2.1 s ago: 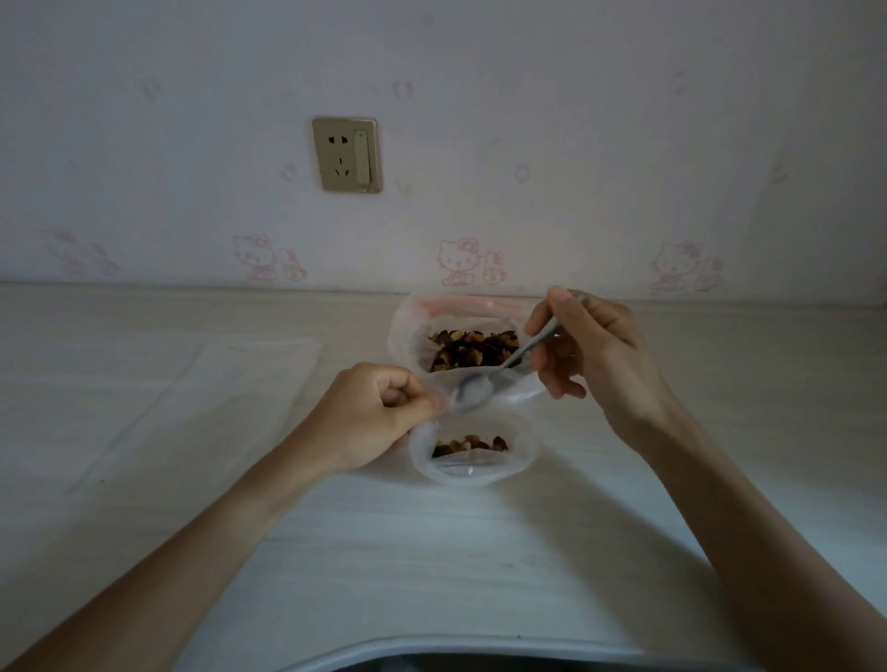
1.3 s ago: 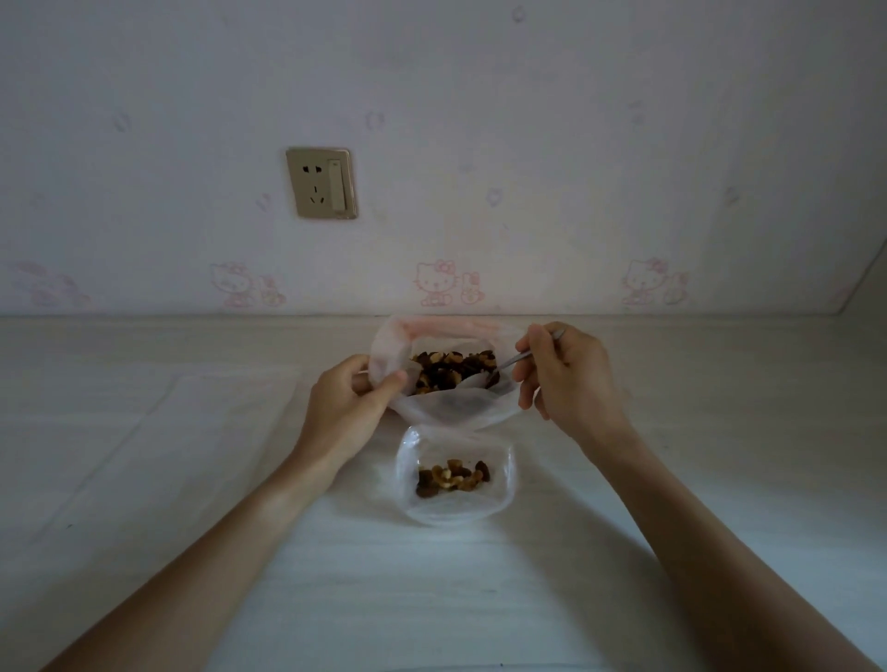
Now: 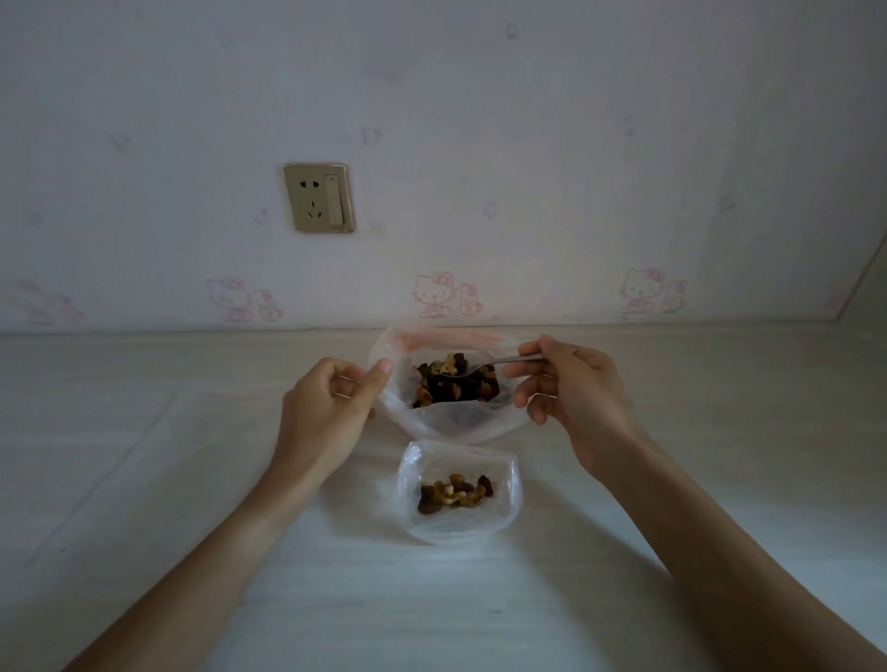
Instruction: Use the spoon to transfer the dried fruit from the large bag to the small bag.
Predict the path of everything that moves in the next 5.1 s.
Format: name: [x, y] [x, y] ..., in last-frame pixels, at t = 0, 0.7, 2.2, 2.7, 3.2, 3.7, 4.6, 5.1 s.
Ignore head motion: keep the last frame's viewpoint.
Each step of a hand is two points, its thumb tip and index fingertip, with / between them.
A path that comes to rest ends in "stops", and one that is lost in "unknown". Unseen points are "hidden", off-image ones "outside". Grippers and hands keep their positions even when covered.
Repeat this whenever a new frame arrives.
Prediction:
metal spoon: [496, 362] [523, 410] [507, 387] [510, 382] [507, 365] [484, 403] [522, 377] [502, 392]
small clear plastic bag: [457, 490] [456, 477] [463, 472] [463, 472] [463, 472] [462, 457] [460, 476] [460, 476]
left hand: [382, 359]/[370, 380] [421, 439]/[427, 451] [421, 416]/[418, 400] [416, 400]/[415, 392] [416, 405]/[377, 452] [410, 435]/[417, 438] [415, 376]/[401, 396] [412, 396]/[417, 399]
right hand: [546, 343]/[520, 358] [537, 329]/[529, 383] [535, 357]/[512, 383] [548, 352]/[523, 375] [561, 333]/[534, 354] [506, 336]/[491, 384] [559, 329]/[534, 365] [525, 370]/[504, 389]

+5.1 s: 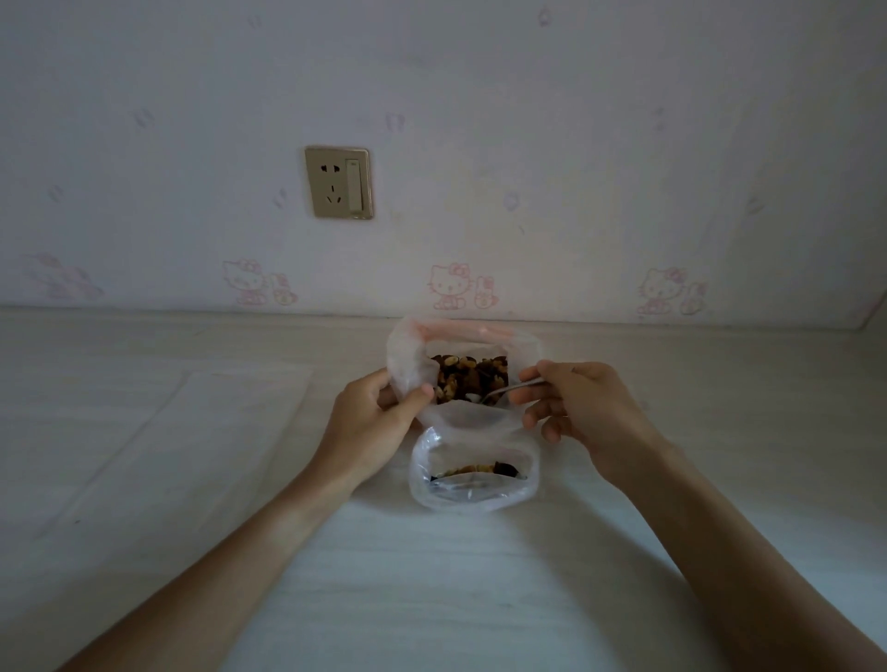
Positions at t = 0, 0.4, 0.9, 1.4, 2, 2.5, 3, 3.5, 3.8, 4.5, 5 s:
metal spoon: [517, 387] [513, 381] [527, 357] [522, 400] [518, 381] [540, 371] [520, 383] [513, 385] [517, 382] [537, 393] [550, 400]
left hand: [427, 387]/[431, 390] [429, 382]/[434, 383] [429, 394]/[405, 438] [442, 433]/[441, 446] [438, 427]/[429, 449] [404, 366]/[385, 420] [429, 409]/[426, 409] [434, 400]/[430, 393] [437, 395]/[427, 396] [441, 434]/[432, 442] [429, 425]/[418, 433]
right hand: [541, 366]/[520, 384] [551, 362]/[527, 377] [574, 335]/[545, 355] [552, 320]/[535, 372] [561, 312]/[532, 362] [581, 313]/[555, 357] [551, 345]/[523, 379] [551, 356]/[519, 381] [559, 357]/[527, 378] [581, 319]/[558, 364] [579, 308]/[558, 378]

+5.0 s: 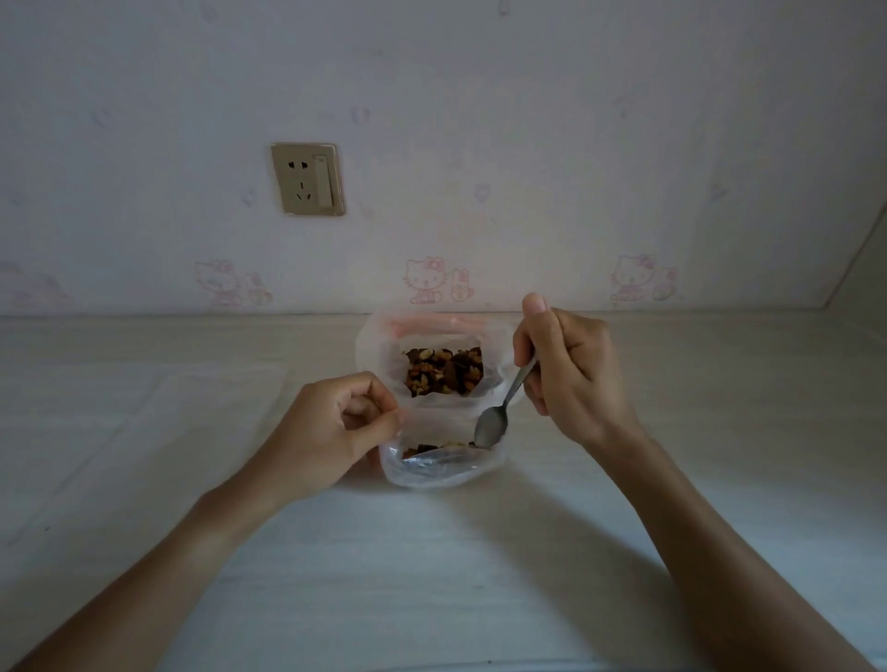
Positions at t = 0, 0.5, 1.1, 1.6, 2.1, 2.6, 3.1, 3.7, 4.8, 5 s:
metal spoon: [516, 385] [505, 356] [495, 365] [479, 370] [479, 352] [500, 353] [475, 380] [509, 350] [473, 375] [475, 371]
left hand: [402, 416]/[391, 425] [375, 362]/[344, 403] [390, 363]/[375, 389] [392, 352]/[394, 369] [389, 342]/[393, 350] [408, 394]/[384, 436] [398, 415]/[400, 435] [369, 374]/[355, 408] [391, 367]/[396, 379] [391, 357]/[397, 368]
right hand: [540, 294]/[523, 364] [559, 303]/[526, 343] [516, 327]/[493, 361] [506, 341]/[485, 366] [531, 329]/[503, 348] [552, 300]/[520, 336] [509, 303]/[488, 360] [568, 298]/[532, 336] [504, 354]/[481, 368] [512, 354]/[486, 367]

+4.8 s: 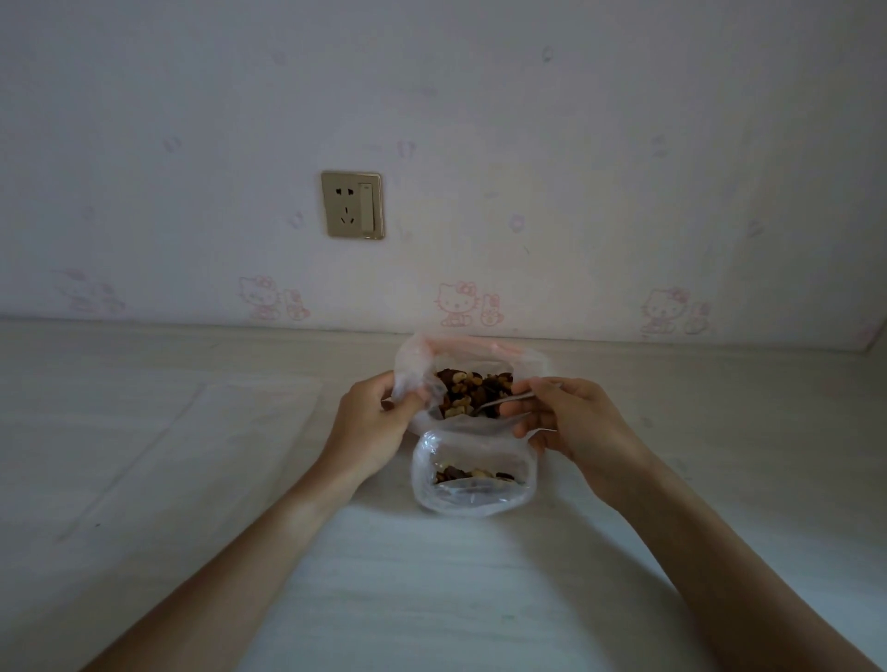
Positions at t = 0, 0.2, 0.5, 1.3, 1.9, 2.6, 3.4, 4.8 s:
metal spoon: [504, 400] [506, 397] [512, 390] [541, 411] [548, 400] [529, 394] [507, 402] [523, 408]
left hand: [424, 389]/[428, 401] [425, 378]/[431, 390] [420, 365]/[427, 386] [443, 442]/[440, 454] [432, 440]/[429, 455] [439, 390]/[419, 413] [436, 388]/[425, 412] [436, 439]/[439, 439]
right hand: [537, 382]/[512, 394] [544, 382]/[517, 393] [552, 379]/[524, 388] [567, 333]/[551, 381] [588, 320]/[571, 372] [560, 353]/[541, 384] [535, 383]/[514, 399] [552, 338]/[536, 386]

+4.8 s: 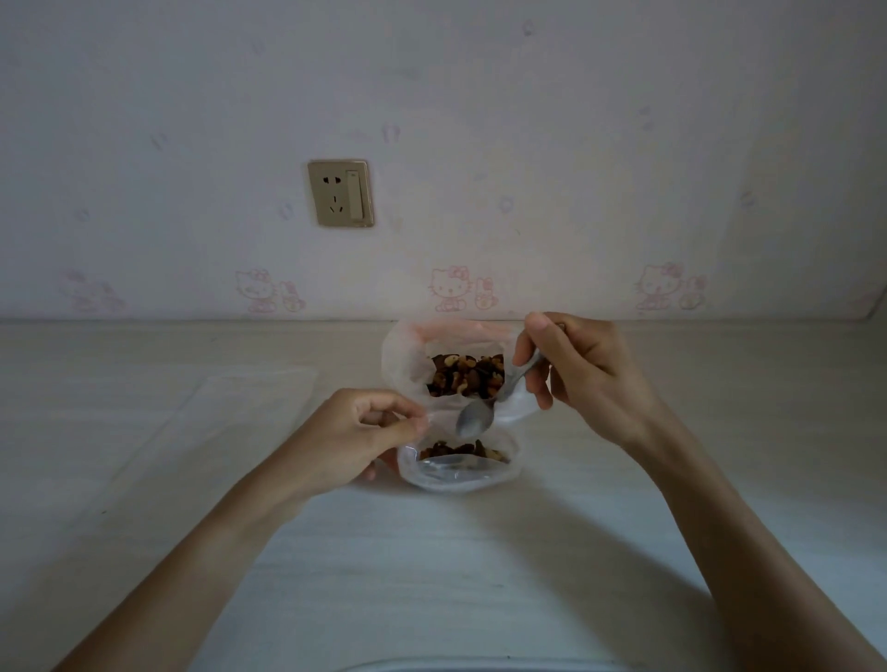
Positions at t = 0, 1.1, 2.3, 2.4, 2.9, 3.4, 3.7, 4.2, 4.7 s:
metal spoon: [509, 385] [505, 375] [516, 352] [514, 362] [489, 390] [520, 360] [521, 367] [501, 367] [491, 373]
left hand: [426, 419]/[430, 419] [412, 383]/[408, 389] [413, 390]/[402, 424] [421, 403]/[412, 430] [426, 414]/[428, 428] [410, 402]/[407, 429] [392, 340]/[376, 378] [404, 375]/[418, 372] [422, 358]/[430, 356]
right hand: [535, 315]/[521, 363] [530, 345]/[510, 371] [570, 326]/[540, 344] [563, 327]/[534, 350] [521, 325]/[502, 370] [578, 318]/[549, 345] [561, 323]/[534, 354] [528, 341]/[511, 362] [529, 356]/[505, 370]

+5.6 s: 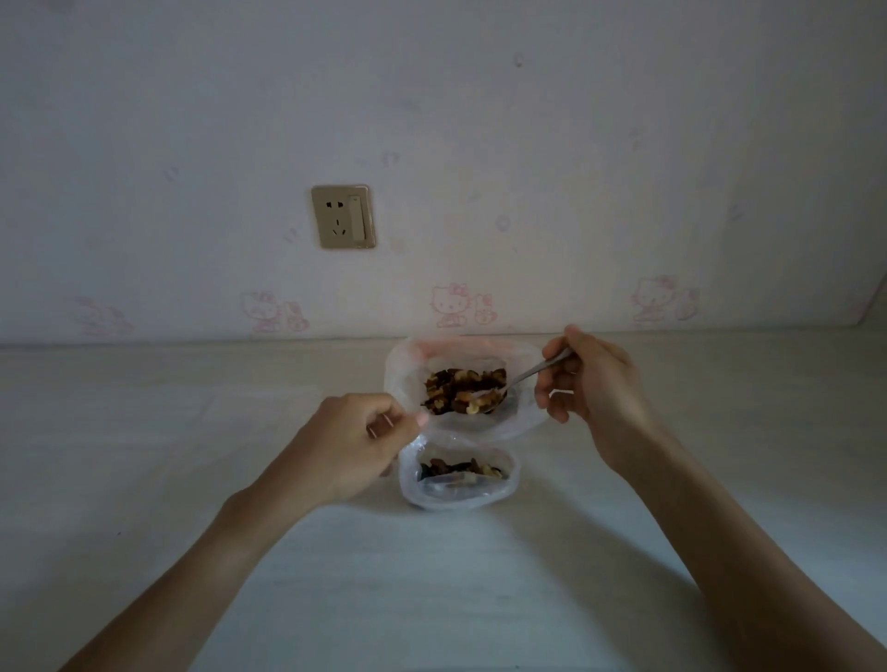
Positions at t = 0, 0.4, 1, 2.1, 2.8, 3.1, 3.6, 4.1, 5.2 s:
metal spoon: [527, 374] [522, 407] [524, 388] [509, 397] [514, 365] [515, 373] [485, 399] [526, 371] [505, 393]
left hand: [426, 415]/[406, 446] [427, 428]/[430, 442] [415, 417]/[405, 447] [433, 399]/[440, 407] [418, 386]/[400, 446] [426, 431]/[418, 456] [408, 431]/[411, 445] [396, 399]/[390, 438] [419, 388]/[419, 400]
right hand: [568, 331]/[545, 360] [542, 325]/[533, 378] [569, 312]/[544, 362] [537, 370]/[518, 391] [566, 344]/[540, 362] [564, 334]/[539, 362] [525, 334]/[504, 377] [584, 334]/[554, 361] [524, 365]/[507, 390]

